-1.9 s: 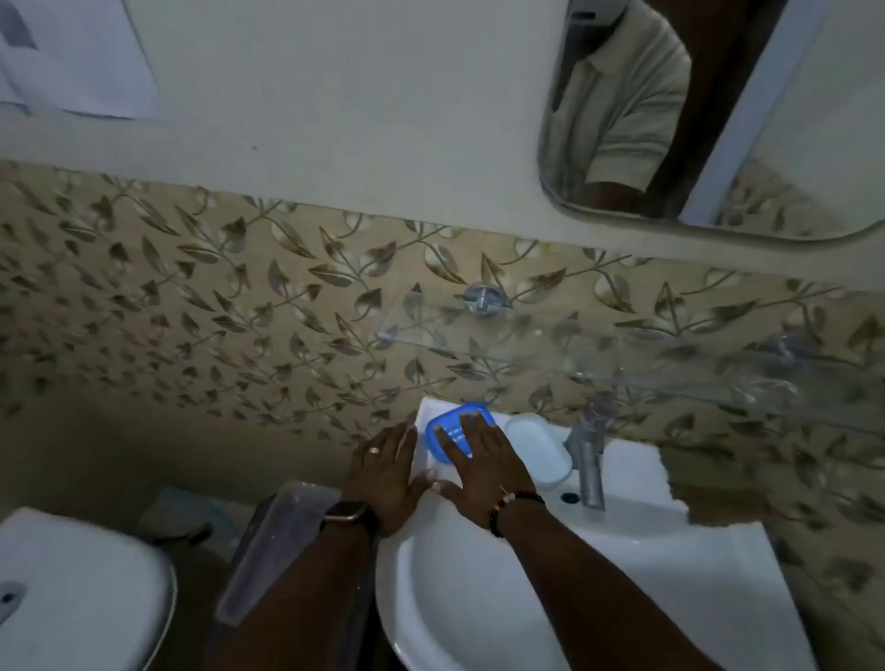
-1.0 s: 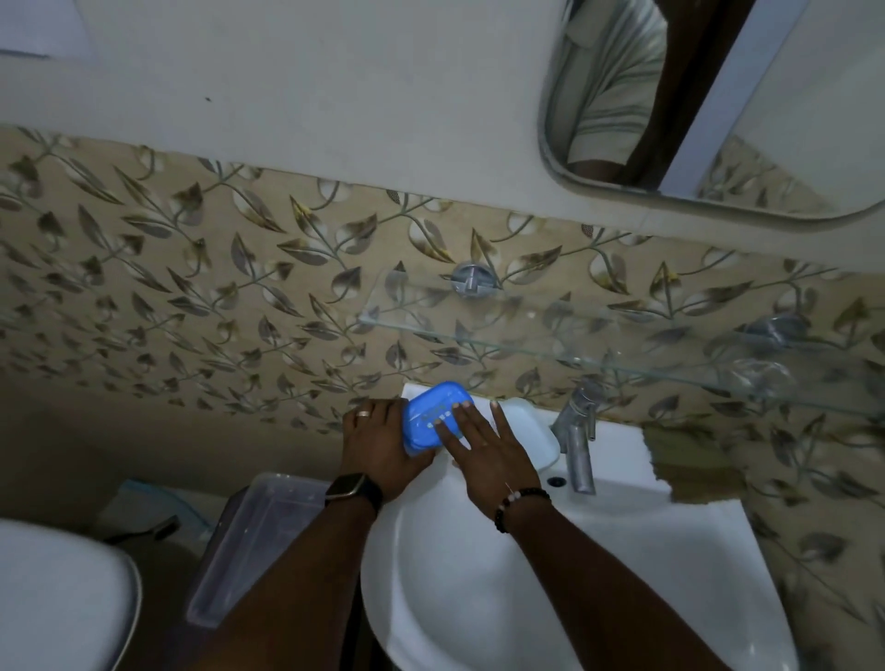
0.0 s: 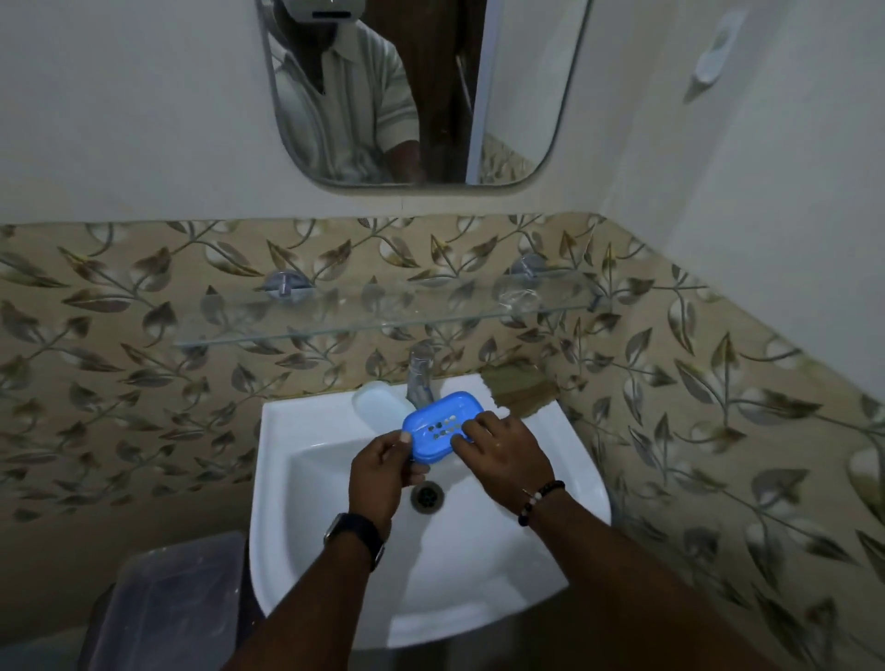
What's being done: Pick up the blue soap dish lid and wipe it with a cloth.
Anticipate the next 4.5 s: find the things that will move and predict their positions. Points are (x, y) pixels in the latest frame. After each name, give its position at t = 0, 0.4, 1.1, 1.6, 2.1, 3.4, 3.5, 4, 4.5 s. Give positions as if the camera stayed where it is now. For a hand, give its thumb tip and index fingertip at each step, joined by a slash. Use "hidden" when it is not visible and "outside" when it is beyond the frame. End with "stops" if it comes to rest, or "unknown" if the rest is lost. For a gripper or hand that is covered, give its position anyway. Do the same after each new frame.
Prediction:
blue perforated soap dish lid: (444, 426) (463, 435) (451, 463) (448, 432) (451, 439) (439, 429) (448, 448) (418, 404) (442, 422)
olive green cloth: (519, 387) (519, 387) (510, 380) (524, 385) (458, 423) (430, 443) (437, 437) (474, 457) (455, 410)
left hand: (405, 436)/(414, 439) (425, 441)/(432, 442) (407, 480)/(417, 474) (413, 451)/(416, 447) (423, 439)/(431, 433) (398, 437)/(405, 427) (413, 441)/(421, 431) (369, 422)/(373, 410) (403, 429)/(405, 418)
right hand: (482, 438)/(467, 438) (513, 412)/(501, 396) (510, 399)/(515, 387) (535, 376)/(531, 372) (481, 444)/(458, 434) (444, 476)/(433, 464) (458, 444)/(449, 437) (484, 430)/(483, 440) (486, 426)/(478, 419)

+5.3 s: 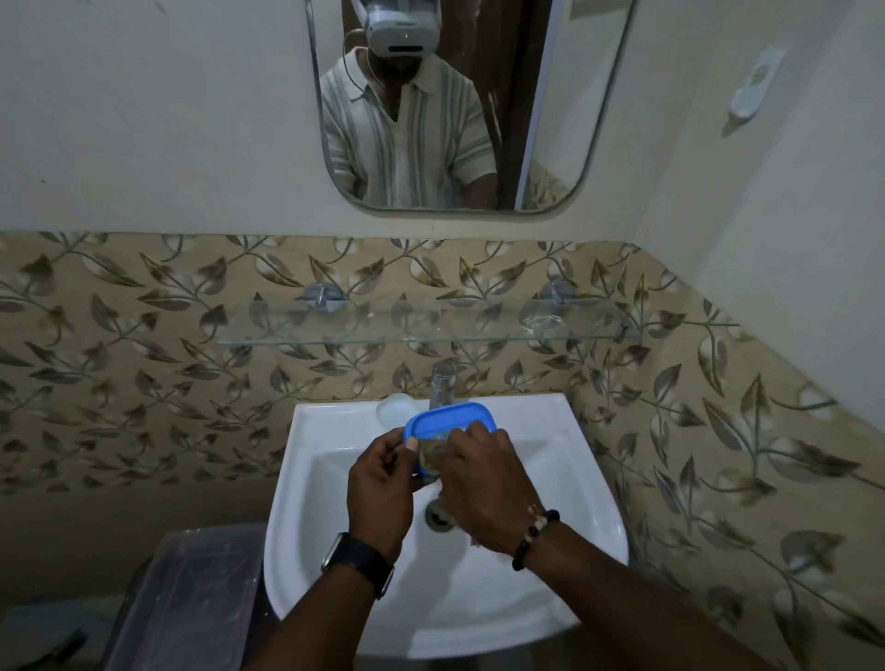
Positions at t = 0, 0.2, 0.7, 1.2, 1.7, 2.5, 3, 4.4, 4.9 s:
blue perforated soap dish lid: (451, 434) (450, 439) (438, 433) (427, 428) (439, 440) (444, 463) (495, 401) (482, 422) (457, 414)
olive green cloth: (434, 454) (464, 429) (433, 457) (467, 427) (474, 450) (454, 452) (481, 477) hidden (443, 463)
left hand: (409, 442)/(415, 431) (412, 442)/(420, 431) (400, 433)/(409, 425) (382, 429)/(393, 424) (407, 432)/(424, 431) (441, 434)/(441, 455) (456, 431)/(466, 445) (448, 428)/(459, 427) (420, 421)/(431, 426)
right hand: (443, 482)/(438, 475) (488, 446)/(487, 441) (459, 463)/(438, 459) (488, 433)/(466, 415) (486, 453)/(466, 437) (461, 451)/(440, 424) (504, 405)/(486, 395) (463, 442)/(451, 425) (456, 490)/(432, 452)

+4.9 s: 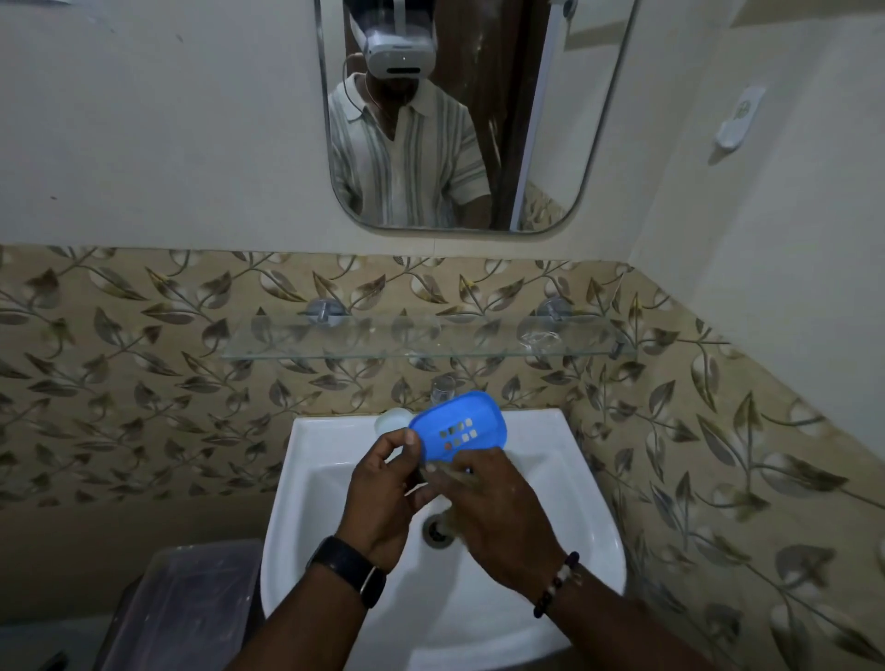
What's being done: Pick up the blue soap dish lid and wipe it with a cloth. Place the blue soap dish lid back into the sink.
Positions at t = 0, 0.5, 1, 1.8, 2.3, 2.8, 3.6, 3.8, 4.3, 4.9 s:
blue perforated soap dish lid: (458, 429) (453, 432) (463, 447) (462, 464) (443, 484) (418, 500) (440, 486) (429, 470) (327, 458) (325, 444)
olive green cloth: (445, 477) (448, 477) (537, 493) (526, 512) (532, 458) (533, 421) (534, 421) (545, 424) stops
left hand: (421, 435)/(432, 441) (410, 429)/(424, 429) (430, 463)/(441, 430) (419, 462)/(425, 446) (405, 476)/(410, 460) (388, 497)/(388, 475) (408, 486)/(410, 469) (393, 475)/(392, 460) (295, 479)/(291, 466) (320, 463)/(290, 449)
right hand: (457, 504)/(433, 466) (461, 500)/(443, 465) (529, 417)/(500, 434) (510, 459)/(507, 443) (541, 425)/(537, 435) (554, 425)/(566, 405) (545, 423)/(542, 408) (466, 456)/(460, 431) (353, 466)/(344, 471) (353, 483)/(338, 466)

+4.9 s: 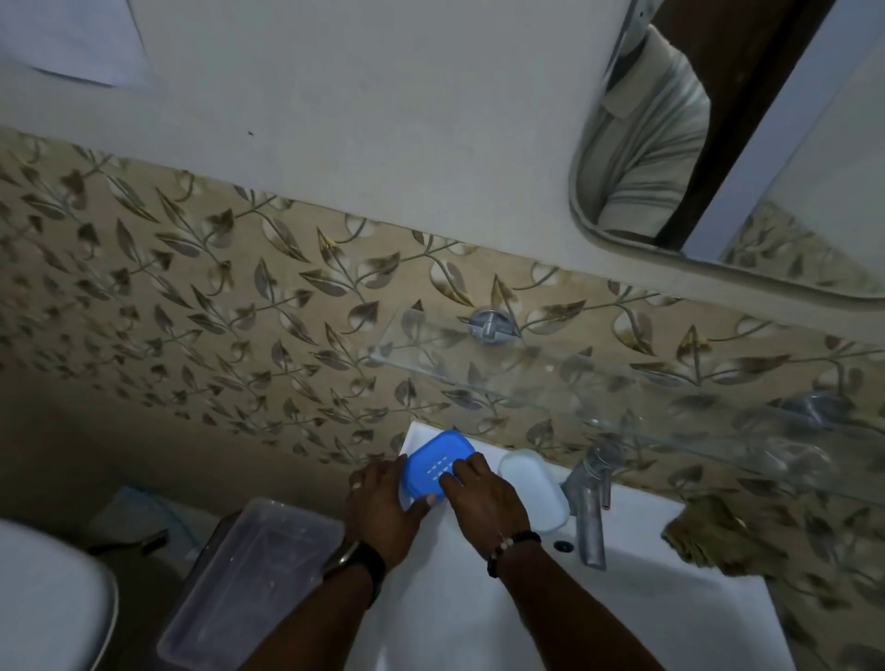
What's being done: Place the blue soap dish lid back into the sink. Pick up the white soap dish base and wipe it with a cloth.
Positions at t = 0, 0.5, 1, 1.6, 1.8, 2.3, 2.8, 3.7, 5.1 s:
white soap dish base: (534, 488) (534, 488) (534, 488) (534, 488) (534, 488) (526, 484) (509, 537) (573, 586) (582, 588)
olive green cloth: (719, 538) (719, 538) (719, 538) (719, 538) (719, 538) (719, 538) (719, 538) (719, 538) (694, 540)
left hand: (432, 494)/(402, 460) (439, 500)/(412, 451) (434, 495)/(415, 439) (442, 501)/(427, 447) (471, 516)/(479, 466) (489, 512)/(497, 495) (490, 522)/(491, 502) (594, 580)/(585, 536) (537, 608)/(553, 599)
right hand: (463, 532)/(452, 505) (456, 491)/(444, 465) (460, 539)/(447, 502) (480, 504)/(474, 475) (510, 500)/(512, 497) (524, 553)/(520, 548) (512, 592)/(515, 592) (586, 644)/(569, 641) (725, 560)/(710, 542)

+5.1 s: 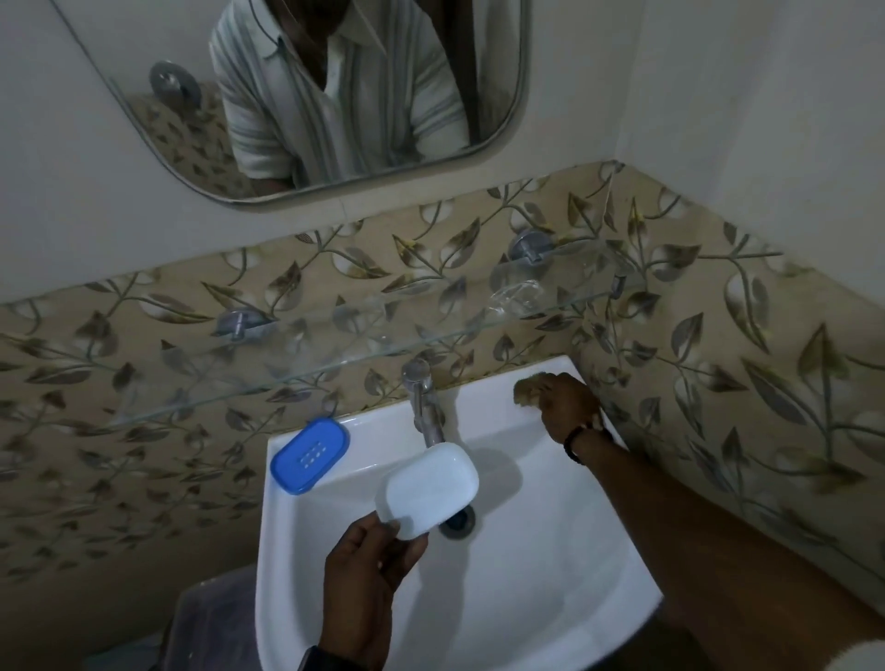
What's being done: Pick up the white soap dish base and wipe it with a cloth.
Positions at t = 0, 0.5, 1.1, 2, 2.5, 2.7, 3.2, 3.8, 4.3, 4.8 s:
white soap dish base: (429, 490) (411, 499) (367, 542) (364, 561) (354, 635) (358, 579) (317, 598) (376, 519) (360, 620) (358, 514)
olive green cloth: (536, 390) (427, 465) (401, 482) (411, 488) (441, 468) (435, 428) (435, 459) (487, 421) (410, 448) (416, 466)
left hand: (395, 529)/(403, 515) (419, 498)/(432, 481) (385, 507)/(405, 500) (378, 504)/(381, 483) (383, 526)/(376, 519) (394, 497)/(385, 515) (367, 475)/(366, 500) (371, 496)/(418, 493) (383, 474)/(389, 483) (393, 474)/(410, 455)
right hand: (549, 394)/(539, 387) (441, 495)/(418, 485) (412, 516)/(382, 518) (405, 531)/(388, 505) (425, 490)/(414, 473) (435, 460)/(423, 428) (445, 451)/(424, 429) (476, 409)/(452, 397) (416, 450)/(394, 420) (428, 496)/(418, 451)

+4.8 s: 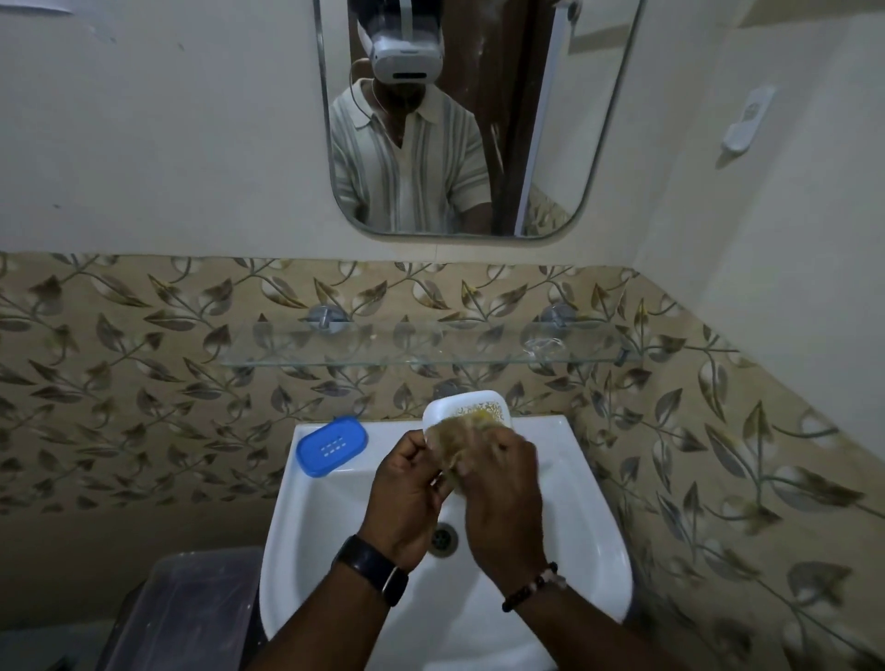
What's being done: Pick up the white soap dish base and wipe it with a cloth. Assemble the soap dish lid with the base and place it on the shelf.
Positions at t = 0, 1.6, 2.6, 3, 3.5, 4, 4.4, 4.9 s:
blue perforated soap dish lid: (332, 445) (332, 445) (332, 445) (332, 445) (332, 445) (332, 445) (332, 445) (308, 438)
white soap dish base: (466, 421) (455, 457) (473, 478) (479, 483) (440, 514) (330, 560) (290, 569) (283, 545)
olive green cloth: (460, 441) (547, 455) (533, 443) (538, 441) (547, 442) stops
left hand: (446, 440)/(456, 434) (418, 460)/(421, 442) (444, 475)/(433, 459) (446, 483)/(440, 463) (405, 528)/(400, 497) (301, 594)/(287, 558) (252, 600)/(246, 570) (244, 584)/(246, 553)
right hand: (471, 459)/(469, 426) (558, 442)/(550, 435) (539, 443)/(540, 418) (521, 463)/(527, 428) (474, 425)/(465, 386) (354, 448)/(317, 405) (351, 474)/(327, 450) (341, 443)/(309, 424)

